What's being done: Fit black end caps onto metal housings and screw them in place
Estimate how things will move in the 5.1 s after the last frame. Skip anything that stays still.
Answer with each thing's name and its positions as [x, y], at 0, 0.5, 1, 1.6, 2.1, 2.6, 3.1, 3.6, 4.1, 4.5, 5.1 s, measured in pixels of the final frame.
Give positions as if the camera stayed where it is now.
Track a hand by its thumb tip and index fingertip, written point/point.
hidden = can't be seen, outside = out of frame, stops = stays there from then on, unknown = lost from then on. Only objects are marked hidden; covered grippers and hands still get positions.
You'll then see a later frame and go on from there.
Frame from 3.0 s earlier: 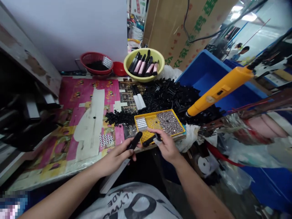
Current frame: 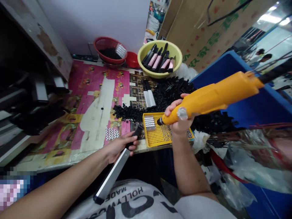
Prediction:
yellow electric screwdriver: [208, 99] [174, 108] [168, 107] [209, 129] stops
silver metal housing with black tip: [116, 170] [115, 173] [115, 171] [134, 127] [141, 99] stops
silver metal housing with black tip: hidden hidden hidden hidden hidden [52, 142] [78, 162] [98, 159] [94, 165] [95, 166] [90, 170]
black plastic end cap: [137, 132] [137, 134] [137, 132] [125, 96] hidden hidden hidden hidden hidden hidden hidden
left hand: [137, 138]/[137, 134] [138, 139]/[139, 135] [138, 139]/[137, 137] [124, 103]/[131, 104] [66, 149]/[69, 138] [64, 150]/[56, 134] [81, 140]/[94, 138] [102, 143]/[107, 134] [104, 144]/[104, 135] [107, 145]/[108, 137] [109, 141]/[114, 146]
right hand: [177, 108]/[179, 98] [154, 121]/[155, 108] [153, 117]/[156, 105] [129, 124]/[132, 107] [135, 97]/[136, 90] [119, 135]/[111, 133] [111, 135]/[107, 129] [110, 133]/[115, 125] [110, 135]/[114, 127] [111, 137]/[111, 124] [110, 130]/[113, 122]

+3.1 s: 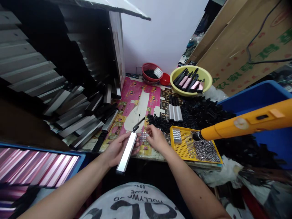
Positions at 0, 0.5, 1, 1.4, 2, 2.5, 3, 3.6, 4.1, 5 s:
silver metal housing with black tip: [128, 149] [142, 152] [141, 155] [139, 156] [137, 158] [137, 157] [135, 153] [124, 158] [135, 145] [151, 150]
left hand: [132, 134]/[139, 134] [147, 139]/[148, 134] [148, 141]/[146, 134] [150, 143]/[148, 137] [152, 140]/[153, 144] [156, 141]/[154, 145] [150, 145]/[147, 150] [133, 138]/[135, 139] [143, 141]/[146, 139] [160, 151]/[161, 139]
right hand: [148, 135]/[145, 130] [153, 133]/[156, 128] [153, 135]/[156, 130] [152, 136]/[151, 127] [153, 131]/[152, 125] [154, 132]/[154, 127] [152, 139]/[150, 138] [146, 113]/[147, 113] [148, 120]/[147, 118] [170, 135]/[167, 130]

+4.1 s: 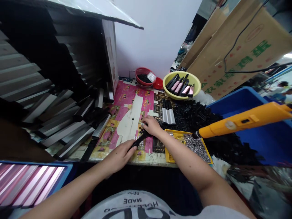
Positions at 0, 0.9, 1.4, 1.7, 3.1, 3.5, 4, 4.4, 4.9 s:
yellow electric screwdriver: [242, 121] [242, 121] [242, 121] [242, 121] [266, 126] [224, 121] [236, 124] [206, 127] [207, 128]
silver metal housing with black tip: [128, 151] [142, 155] [156, 167] [147, 169] [139, 175] [142, 174] [140, 176] [140, 178] [139, 180]
left hand: [136, 147]/[140, 144] [154, 156]/[155, 144] [174, 158]/[172, 150] [165, 154]/[167, 146] [166, 150]/[163, 148] [165, 150]/[164, 147] stops
right hand: [142, 124]/[140, 122] [163, 139]/[160, 134] [210, 153]/[206, 147] [216, 150]/[216, 141] [231, 129]/[252, 123] [205, 121]/[212, 115] [208, 124]/[213, 118] [184, 136]/[180, 125] [186, 135]/[184, 123]

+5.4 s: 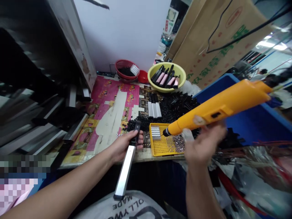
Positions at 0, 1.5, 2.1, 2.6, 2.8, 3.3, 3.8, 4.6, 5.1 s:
yellow electric screwdriver: [217, 109] [216, 127] stops
silver metal housing with black tip: [126, 167] [147, 107] stops
silver metal housing with black tip: hidden [85, 126] [105, 159] [109, 155] [105, 159] [113, 161] [114, 165] [123, 169] [120, 162]
left hand: [139, 132]/[143, 133] [93, 130]/[99, 121] [112, 143]/[116, 142] [113, 141]/[118, 140] [110, 138]/[118, 145] [119, 142]/[125, 149] [130, 143]/[132, 147] [141, 146]/[141, 160] [134, 150]/[135, 154]
right hand: [187, 134]/[206, 116] [130, 139]/[125, 136] [130, 146]/[124, 141] [126, 143]/[124, 137] [125, 134]/[129, 129] [125, 137]/[128, 130] [164, 138]/[161, 134] [150, 136]/[148, 132] [208, 144]/[205, 140]

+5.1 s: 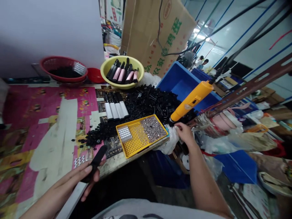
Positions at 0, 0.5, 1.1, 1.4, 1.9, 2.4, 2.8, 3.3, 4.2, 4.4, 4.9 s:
yellow electric screwdriver: [192, 101] [192, 101] [192, 101] [173, 101] [156, 102] [149, 111] [130, 120] [127, 119] [141, 128] stops
silver metal housing with black tip: [75, 196] [88, 201] [78, 214] [82, 215] [86, 207] [86, 212] [86, 213] [87, 210] [87, 108] [93, 110] hidden
black plastic end cap: hidden [149, 133] [112, 153] [113, 152] [112, 151] [114, 150] [114, 151] [114, 150] hidden hidden hidden
left hand: [95, 170]/[100, 172] [109, 166]/[115, 150] [115, 164]/[116, 161] [114, 158]/[115, 151] [114, 156]/[115, 151] [114, 156]/[117, 150] [115, 157]/[118, 150] [115, 158]/[117, 151] [43, 189]/[56, 176] outside/[7, 218] outside
right hand: [173, 127]/[170, 125] [156, 134]/[152, 127] [166, 120]/[172, 109] [161, 108]/[166, 99] [147, 106]/[151, 98] [139, 122]/[132, 113] [124, 133]/[120, 124] [123, 129]/[121, 118] [84, 113]/[86, 106] [94, 113]/[94, 109] [84, 141]/[84, 140]

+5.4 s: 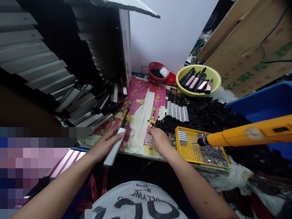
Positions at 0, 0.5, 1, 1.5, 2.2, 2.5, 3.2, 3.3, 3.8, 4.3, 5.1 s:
silver metal housing with black tip: [116, 145] [132, 145] [150, 152] [149, 154] [130, 152] [139, 154] [142, 155] [141, 156] [147, 151] [153, 163] [147, 164]
black plastic end cap: hidden hidden hidden hidden hidden hidden hidden hidden [167, 131] [174, 141] [172, 136]
left hand: [123, 132]/[126, 130] [137, 129]/[145, 132] [153, 138]/[152, 135] [156, 143]/[154, 139] [139, 131]/[139, 133] [149, 135]/[146, 137] [157, 139]/[155, 140] [157, 139]/[154, 140] [164, 136]/[163, 132] [175, 150]/[177, 142] [174, 141]/[173, 142]
right hand: [154, 139]/[149, 133] [154, 137]/[150, 131] [159, 133]/[162, 127] [159, 137]/[158, 126] [150, 122]/[147, 119] [158, 124]/[153, 120] [210, 122]/[207, 118] [213, 122]/[211, 118] [168, 135]/[167, 127] [182, 137]/[179, 131] outside

